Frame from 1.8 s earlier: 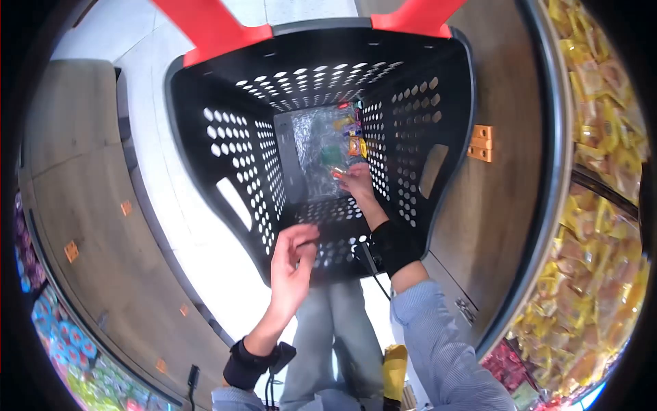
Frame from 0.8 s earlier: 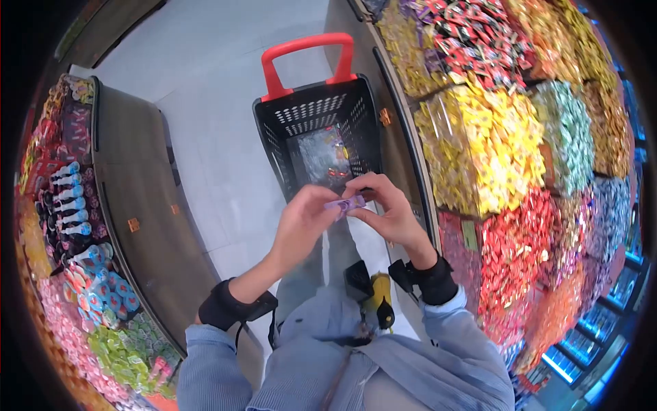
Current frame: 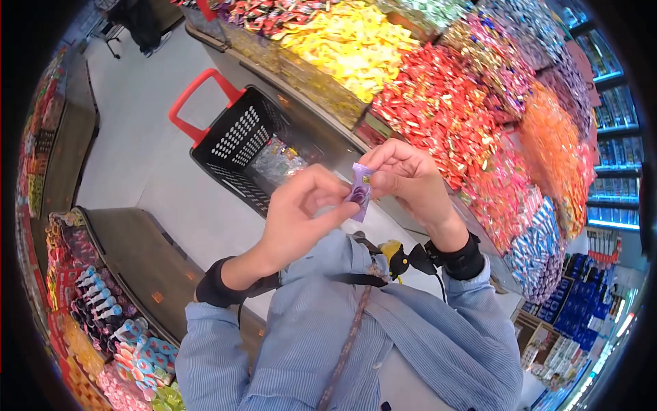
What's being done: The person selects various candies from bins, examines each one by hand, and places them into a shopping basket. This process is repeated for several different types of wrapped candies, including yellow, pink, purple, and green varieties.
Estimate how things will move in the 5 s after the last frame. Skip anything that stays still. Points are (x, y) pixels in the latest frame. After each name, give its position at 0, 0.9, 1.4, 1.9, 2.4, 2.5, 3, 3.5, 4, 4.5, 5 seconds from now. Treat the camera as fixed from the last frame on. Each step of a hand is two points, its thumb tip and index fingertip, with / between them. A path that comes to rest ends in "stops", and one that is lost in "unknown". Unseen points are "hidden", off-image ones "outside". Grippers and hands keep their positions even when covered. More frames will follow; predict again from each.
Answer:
small purple wrapped candy: (360, 191) (503, 261) (521, 220) (518, 202) (535, 217) (541, 230) (555, 256) (560, 266) stops
left hand: (351, 207)/(347, 193) (497, 269)/(497, 261) (515, 228)/(516, 219) (512, 209)/(515, 198) (526, 221)/(528, 216) (532, 230)/(534, 225) (554, 254)/(551, 252) (558, 269)/(557, 265) (559, 265)/(558, 260) (557, 268)/(558, 262) (554, 271)/(554, 267)
right hand: (374, 178)/(369, 165) (510, 252)/(509, 253) (525, 214)/(527, 217) (523, 198)/(525, 200) (542, 216)/(541, 211) (548, 231)/(548, 223) (560, 256)/(560, 253) (564, 261)/(564, 261) (565, 265)/(566, 262) (566, 264)/(567, 258) (562, 264)/(561, 258)

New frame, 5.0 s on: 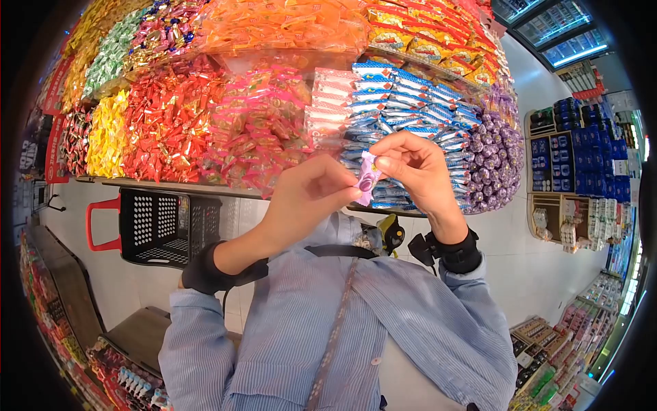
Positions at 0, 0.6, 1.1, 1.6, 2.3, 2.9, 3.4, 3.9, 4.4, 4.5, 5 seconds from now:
small purple wrapped candy: (366, 179) (362, 177) (354, 152) outside hidden hidden hidden hidden hidden hidden hidden
left hand: (356, 193)/(351, 184) (350, 192)/(346, 183) (362, 165)/(355, 146) outside outside outside unknown
right hand: (381, 161)/(374, 150) (377, 164)/(370, 152) (376, 152)/(378, 144) (405, 131)/(403, 125) (420, 110)/(414, 107) (420, 116)/(412, 112) (408, 142)/(401, 138) (339, 158)/(332, 156) (186, 221)/(184, 219) (164, 237)/(164, 235) (128, 256)/(128, 256)

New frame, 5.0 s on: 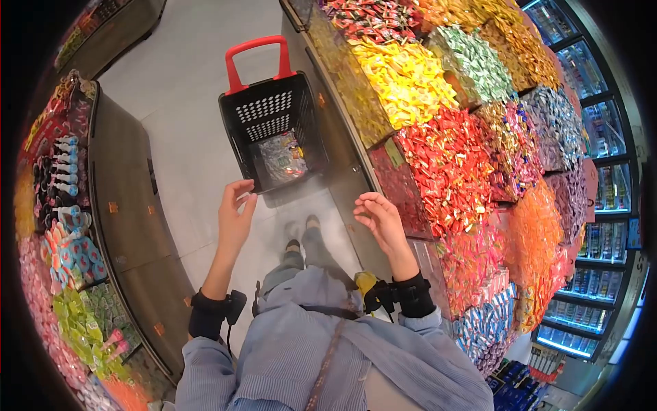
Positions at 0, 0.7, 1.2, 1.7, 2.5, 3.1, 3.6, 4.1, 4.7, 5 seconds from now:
small purple wrapped candy: hidden hidden hidden hidden (299, 160) (299, 164) (291, 149) (279, 123) (322, 109) (388, 172)
left hand: (254, 195)/(250, 183) (270, 127)/(268, 120) (260, 137)/(258, 132) (254, 143)/(254, 139) (260, 156)/(260, 152) (262, 161)/(261, 156) (263, 151)/(262, 146) (265, 127)/(266, 122) (313, 110)/(317, 101) (376, 171)/(377, 161)
right hand: (369, 202)/(363, 197) (325, 133)/(322, 132) (293, 151)/(291, 152) (295, 161)/(295, 163) (295, 164)/(296, 166) (297, 168)/(299, 167) (285, 160)/(287, 161) (279, 124)/(283, 123) (325, 125)/(331, 114) (388, 187)/(392, 171)

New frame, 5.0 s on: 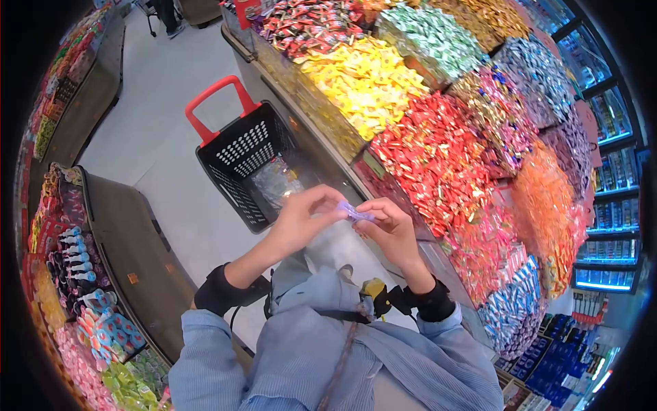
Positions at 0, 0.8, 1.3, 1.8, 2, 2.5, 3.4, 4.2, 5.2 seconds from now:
small purple wrapped candy: (355, 213) (466, 299) (484, 296) (500, 287) (506, 291) (517, 304) (524, 313) (523, 313) (523, 305)
left hand: (342, 215)/(342, 203) (457, 299)/(459, 292) (461, 305)/(466, 308) (475, 302)/(485, 305) (484, 305)/(493, 308) (497, 314)/(505, 316) (507, 322)/(512, 321) (505, 320)/(512, 322) (514, 307)/(509, 307)
right hand: (360, 225)/(360, 207) (470, 299)/(475, 295) (481, 301)/(485, 285) (503, 286)/(502, 275) (510, 287)/(508, 283) (518, 299)/(518, 300) (525, 308)/(524, 309) (524, 308)/(523, 310) (526, 303)/(526, 304)

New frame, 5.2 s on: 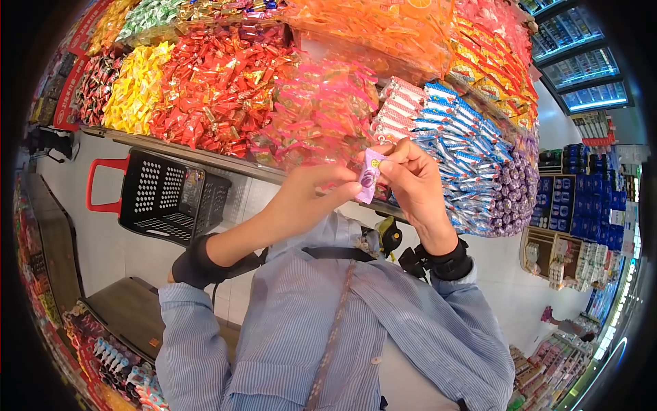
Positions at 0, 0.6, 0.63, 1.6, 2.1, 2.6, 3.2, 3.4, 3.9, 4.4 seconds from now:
small purple wrapped candy: (370, 176) (368, 179) (368, 179) (367, 185) (370, 188) (373, 191) (374, 182) (376, 180) (376, 181) (377, 186)
left hand: (355, 189)/(354, 190) (359, 194)/(359, 195) (359, 194)/(359, 195) (356, 198)/(357, 200) (359, 202)/(359, 202) (362, 205)/(363, 206) (361, 196)/(360, 199) (363, 195)/(363, 197) (362, 194)/(362, 196) (365, 199)/(367, 201)
right hand: (383, 165)/(388, 167) (386, 168)/(389, 171) (387, 168)/(389, 171) (387, 170)/(388, 174) (390, 172)/(392, 176) (392, 175)/(391, 178) (395, 170)/(393, 175) (397, 169)/(396, 174) (393, 175)/(398, 176) (392, 178)/(402, 182)

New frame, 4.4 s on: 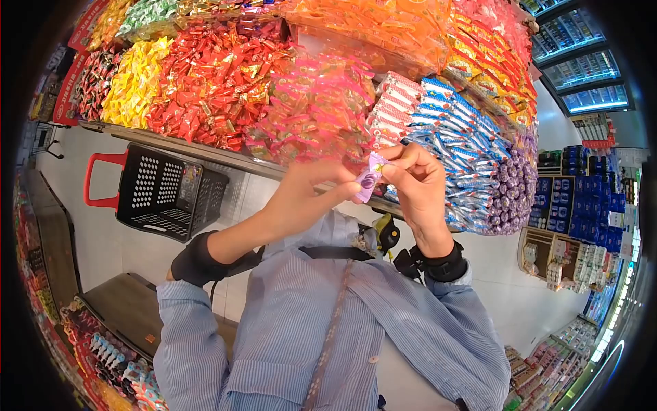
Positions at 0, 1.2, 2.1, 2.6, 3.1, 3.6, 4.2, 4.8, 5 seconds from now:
small purple wrapped candy: (370, 177) (362, 173) (364, 184) (370, 187) (363, 166) (362, 167) (366, 102) outside outside
left hand: (357, 190)/(359, 193) (356, 177)/(358, 166) (360, 188)/(359, 176) (366, 190)/(365, 180) (357, 170)/(357, 157) (355, 170)/(352, 159) (361, 105)/(357, 96) outside outside
right hand: (385, 169)/(394, 173) (374, 171)/(382, 172) (375, 175)/(382, 174) (382, 178)/(387, 176) (388, 179)/(384, 172) (385, 179)/(380, 170) (400, 169)/(393, 163) (424, 155)/(418, 151) (444, 144)/(437, 139)

